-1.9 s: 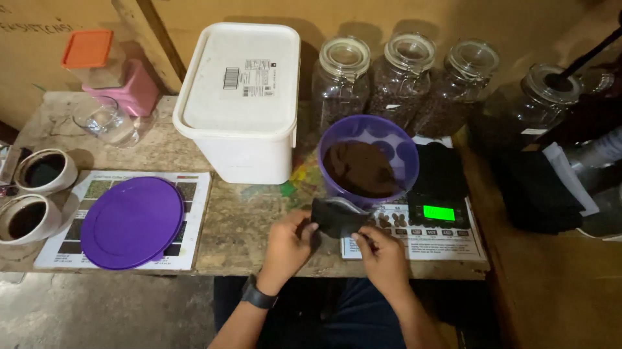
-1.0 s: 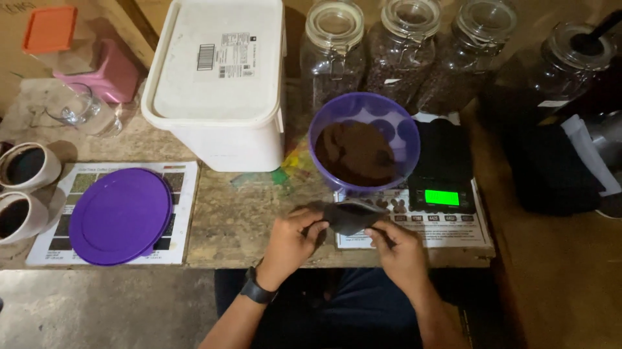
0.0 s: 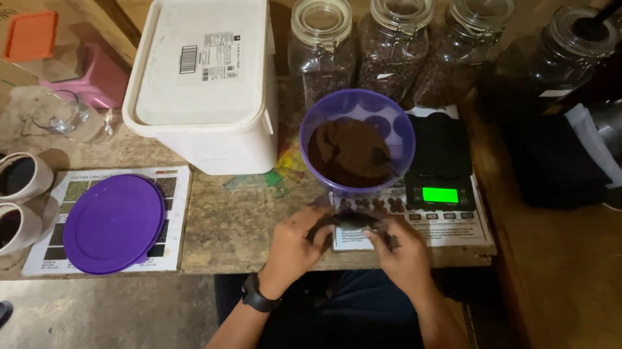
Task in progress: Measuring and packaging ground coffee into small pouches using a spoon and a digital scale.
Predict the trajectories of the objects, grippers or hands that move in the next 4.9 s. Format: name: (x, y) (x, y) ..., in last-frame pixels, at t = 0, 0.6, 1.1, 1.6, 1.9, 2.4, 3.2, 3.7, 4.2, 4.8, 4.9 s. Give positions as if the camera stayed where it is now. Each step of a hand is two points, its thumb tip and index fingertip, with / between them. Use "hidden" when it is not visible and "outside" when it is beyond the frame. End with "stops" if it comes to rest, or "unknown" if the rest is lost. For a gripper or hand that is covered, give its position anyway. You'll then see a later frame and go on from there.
small black pouch: (351, 221) (353, 213) (353, 205) (354, 213) (349, 210) (352, 212) (357, 207) (349, 214) (361, 223) (363, 229) (362, 231)
left hand: (330, 226)/(333, 209) (332, 225)/(335, 209) (333, 224)/(338, 202) (337, 227)/(338, 196) (338, 230)/(339, 202) (342, 229)/(331, 212) (344, 225)/(338, 199) (349, 213)/(347, 194) (370, 223)/(370, 215) (370, 230)/(371, 220) (370, 231)/(369, 224)
right hand: (366, 235)/(373, 227) (365, 232)/(376, 230) (361, 228)/(377, 232) (361, 229)/(379, 233) (362, 231)/(368, 212) (362, 232)/(369, 220) (364, 230)/(385, 241) (382, 216)/(382, 205) (382, 222)/(377, 216) (386, 228)/(383, 225) (382, 231)/(379, 229)

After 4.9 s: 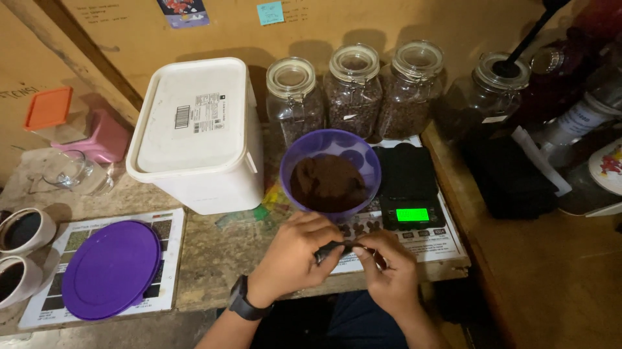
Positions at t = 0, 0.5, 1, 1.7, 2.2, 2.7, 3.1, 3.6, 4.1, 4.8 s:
small black pouch: (339, 250) (336, 252) (340, 247) (397, 267) (514, 320) outside outside outside outside outside
left hand: (344, 248)/(344, 243) (329, 245)/(326, 242) (328, 239)/(317, 237) (405, 282)/(396, 252) (542, 345)/(549, 322) outside outside outside outside outside
right hand: (358, 249)/(355, 247) (357, 244)/(353, 242) (365, 242)/(360, 238) (451, 266)/(442, 267) outside/(612, 336) outside outside outside outside outside

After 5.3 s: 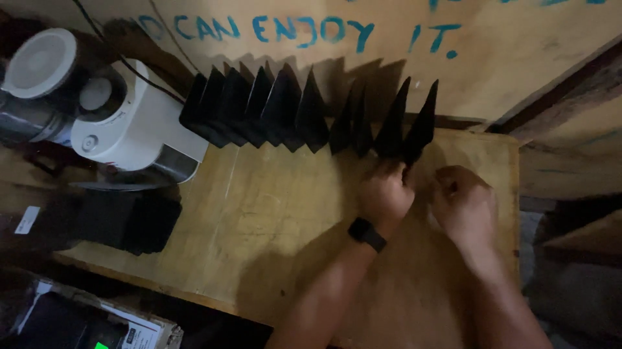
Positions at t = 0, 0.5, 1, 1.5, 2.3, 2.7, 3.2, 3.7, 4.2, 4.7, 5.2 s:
small black pouch: hidden hidden (106, 231) (106, 231) (113, 222) (98, 224) outside outside outside outside outside
left hand: (408, 169)/(402, 173) (293, 263)/(295, 249) (115, 343)/outside (95, 263)/(92, 256) (124, 229)/(119, 218) (91, 231)/(100, 233) outside outside outside outside outside
right hand: (434, 181)/(440, 174) (436, 187)/(433, 187) (370, 213)/(365, 201) (344, 227)/(334, 216) (311, 247)/(301, 241) (309, 248)/(298, 243) (312, 238)/(301, 226) outside outside outside outside

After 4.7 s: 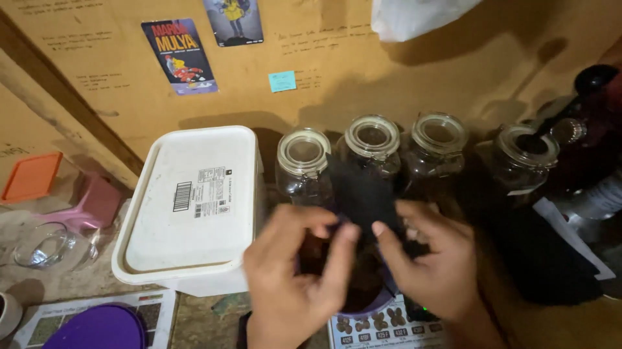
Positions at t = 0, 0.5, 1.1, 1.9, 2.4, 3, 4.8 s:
small black pouch: (363, 199) (336, 210) (351, 200) (349, 211) (345, 200) (352, 208) (345, 194)
left hand: (348, 227)/(337, 225) (363, 234)/(335, 244) (366, 227)/(350, 236) (347, 221)/(332, 236) (354, 216)/(343, 226) (352, 225)/(336, 237) (397, 179)/(401, 193)
right hand: (379, 228)/(384, 213) (361, 291)/(351, 226) (364, 249)/(361, 243) (369, 217)/(360, 225) (368, 219)/(355, 210) (367, 233)/(385, 246) (377, 221)/(395, 249)

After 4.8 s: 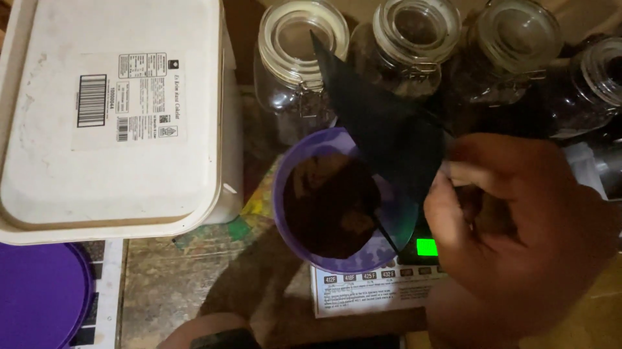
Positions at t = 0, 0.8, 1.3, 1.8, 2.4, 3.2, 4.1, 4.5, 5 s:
small black pouch: (387, 131) (392, 124) (401, 129) (384, 136) (388, 150) (384, 128) (428, 103) (436, 108) (447, 90)
left hand: (586, 144)/(512, 151) (340, 125)/(340, 127) unknown
right hand: (435, 183)/(458, 233) (449, 178)/(461, 197) (459, 187)/(475, 138) (461, 245)/(438, 231) (472, 183)/(480, 166) (429, 193)/(435, 184) (466, 177)/(497, 173) (487, 170)/(502, 210) (474, 161)/(500, 217)

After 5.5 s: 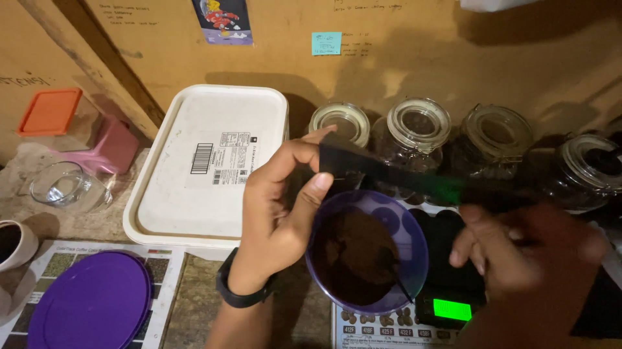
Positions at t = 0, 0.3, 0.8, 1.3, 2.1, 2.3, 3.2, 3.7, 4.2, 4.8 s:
small black pouch: (418, 179) (416, 185) (397, 191) (374, 205) (356, 213) (363, 216) (366, 180) (347, 164) (331, 144) (402, 179)
left hand: (327, 174)/(325, 178) (321, 179)/(317, 182) (297, 178)/(293, 178) (318, 199)/(312, 144) (277, 200)/(304, 170) (282, 197)/(312, 170) (415, 252)/(382, 161) (394, 230)/(363, 149) (376, 213)/(341, 132) (415, 256)/(402, 166)
right hand: (466, 206)/(476, 245) (452, 235)/(462, 275) (411, 236)/(410, 262) (385, 238)/(388, 259) (374, 253)/(383, 266) (394, 245)/(389, 269) (394, 239)/(379, 234) (373, 252)/(380, 228) (397, 263)/(391, 239) (421, 252)/(414, 226)

